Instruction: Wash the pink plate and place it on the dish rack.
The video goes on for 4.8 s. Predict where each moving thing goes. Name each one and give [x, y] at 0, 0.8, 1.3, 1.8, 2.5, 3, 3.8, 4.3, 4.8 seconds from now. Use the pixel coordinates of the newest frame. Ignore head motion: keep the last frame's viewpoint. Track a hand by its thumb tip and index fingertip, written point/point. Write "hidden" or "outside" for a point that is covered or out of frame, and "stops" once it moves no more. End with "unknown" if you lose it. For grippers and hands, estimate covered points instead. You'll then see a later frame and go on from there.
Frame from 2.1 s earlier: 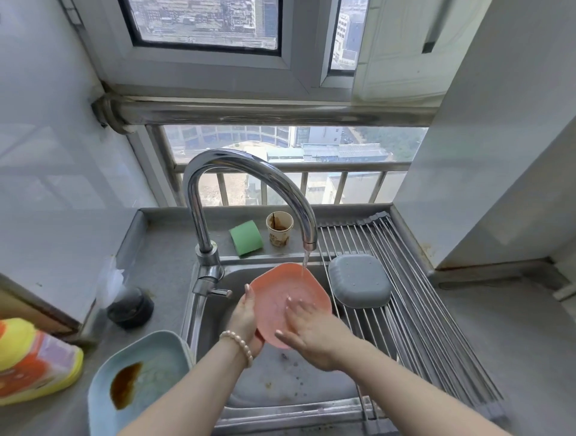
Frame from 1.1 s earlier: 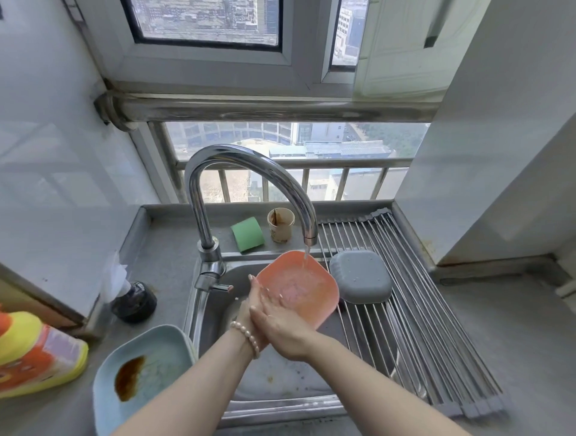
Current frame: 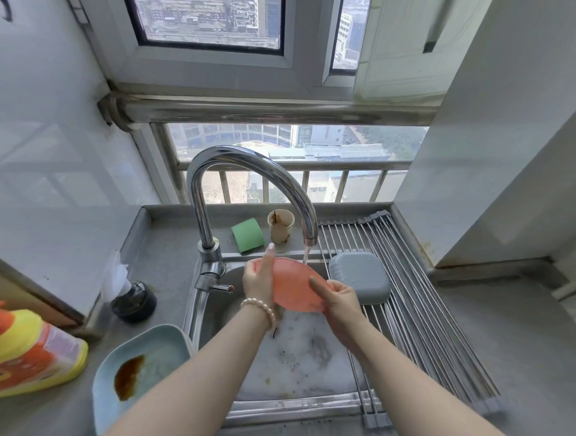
pink plate: [292, 284] [295, 306] [298, 296] [284, 295] [295, 301] [296, 297] [289, 311] [291, 301] [297, 294]
left hand: [274, 243]/[271, 260] [294, 248]/[288, 259] [256, 264]/[262, 278] [243, 279]/[251, 290] [315, 282]/[310, 257] [320, 261]/[312, 253] [294, 260]/[293, 269] [314, 267]/[294, 255] [273, 249]/[272, 272]
right hand: [301, 280]/[316, 289] [322, 276]/[324, 280] [264, 259]/[270, 261] [277, 275]/[291, 250] [322, 266]/[317, 278] [326, 268]/[317, 275] [313, 262]/[304, 283] [314, 263]/[303, 268] [319, 254]/[313, 266]

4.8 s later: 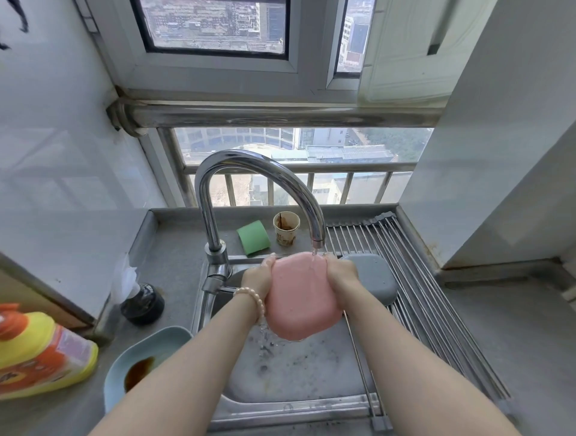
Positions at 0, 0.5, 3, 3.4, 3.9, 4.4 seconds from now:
pink plate: [303, 296] [298, 285] [310, 295] [299, 297] [307, 321] [296, 313]
left hand: [279, 251]/[278, 274] [244, 270]/[254, 276] [306, 246]/[286, 269] [269, 271]/[276, 277] [280, 275]/[284, 285] [322, 272]/[306, 265]
right hand: [325, 256]/[320, 268] [264, 268]/[271, 247] [341, 285]/[336, 284] [317, 271]/[323, 277] [281, 269]/[288, 280] [322, 268]/[319, 281]

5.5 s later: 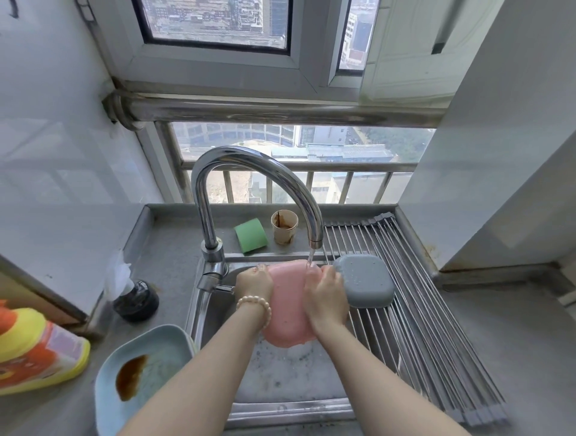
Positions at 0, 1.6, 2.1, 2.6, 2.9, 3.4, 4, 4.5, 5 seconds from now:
pink plate: [292, 303] [301, 311] [297, 307] [300, 316] [308, 301] [292, 293] [296, 287] [306, 293] [303, 293]
left hand: [259, 267]/[265, 278] [313, 265]/[292, 264] [320, 270]/[307, 256] [313, 262]/[297, 275] [307, 259]/[299, 269] [252, 272]/[260, 288] [253, 271]/[257, 278] [273, 269]/[287, 293] [266, 259]/[298, 275]
right hand: [314, 264]/[320, 272] [332, 267]/[326, 265] unknown

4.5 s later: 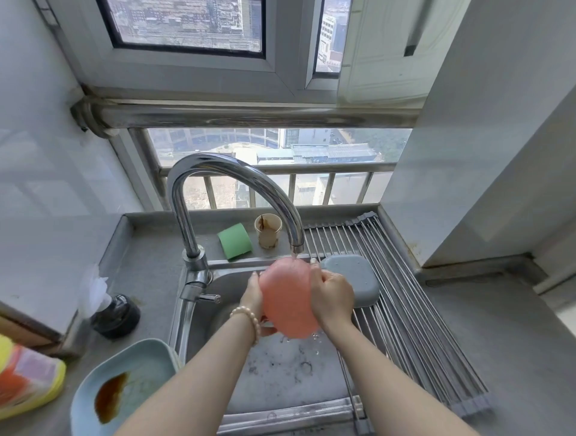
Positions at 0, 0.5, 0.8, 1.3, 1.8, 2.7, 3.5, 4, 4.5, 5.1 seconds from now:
pink plate: [291, 298] [288, 298] [293, 284] [285, 283] [269, 280] [266, 287] [259, 281] [265, 281] [269, 279] [269, 276]
left hand: [257, 274]/[273, 298] [249, 265]/[282, 279] [260, 264]/[285, 266] [249, 257]/[276, 268] [233, 254]/[245, 274] [252, 273]/[250, 277] [244, 299]/[249, 290] [247, 297]/[255, 290] [247, 281]/[250, 269] [251, 276]/[264, 281]
right hand: [315, 258]/[312, 292] [288, 312]/[298, 294] [267, 288]/[286, 258] [239, 330]/[239, 278] [272, 330]/[283, 316] [302, 337]/[289, 325] [280, 322]/[275, 300] [301, 317]/[295, 301] [276, 318]/[278, 314] [261, 317]/[252, 314]

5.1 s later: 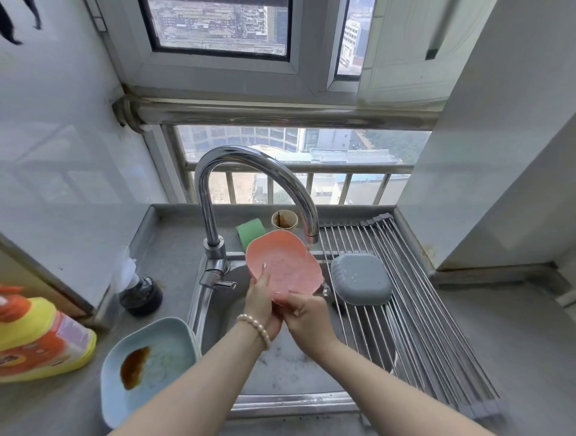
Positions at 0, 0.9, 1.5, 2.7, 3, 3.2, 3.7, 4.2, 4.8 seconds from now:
pink plate: [284, 266] [283, 273] [304, 273] [302, 277] [293, 272] [289, 281] [315, 288] [307, 298] [292, 296]
left hand: [267, 265]/[278, 272] [258, 266]/[263, 262] [277, 279]/[291, 272] [286, 243]/[280, 257] [279, 235]/[278, 264] [256, 252]/[267, 271] [290, 254]/[278, 264] [315, 253]/[297, 260] [251, 262]/[253, 277]
right hand: [275, 304]/[266, 300] [277, 297]/[292, 290] [254, 281]/[279, 249] [328, 251]/[321, 265] [313, 229]/[317, 238] [269, 265]/[285, 237] [326, 243]/[330, 264] [332, 254]/[324, 264] [301, 245]/[301, 266]

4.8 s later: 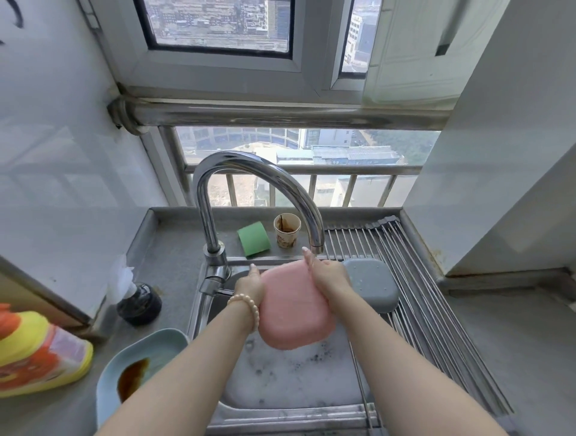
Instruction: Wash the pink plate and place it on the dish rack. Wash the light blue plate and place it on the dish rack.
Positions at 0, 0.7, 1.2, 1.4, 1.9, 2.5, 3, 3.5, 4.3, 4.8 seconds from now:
pink plate: [295, 305] [299, 299] [305, 290] [302, 286] [286, 295] [307, 290] [308, 283] [360, 286] [369, 283] [367, 286]
left hand: [253, 270]/[255, 284] [265, 272]/[278, 286] [262, 274]/[286, 273] [270, 263]/[291, 278] [259, 265]/[261, 273] [285, 285]/[288, 265] [299, 263]/[288, 270] [353, 294]/[333, 275] [337, 321]/[339, 328] [230, 290]/[226, 294]
right hand: [304, 252]/[305, 274] [288, 308]/[306, 284] [265, 292]/[279, 265] [258, 314]/[261, 275] [303, 323]/[299, 319] [308, 334]/[319, 284] [332, 260]/[318, 280] [372, 274]/[388, 280] [373, 290]/[385, 274] [284, 320]/[279, 317]

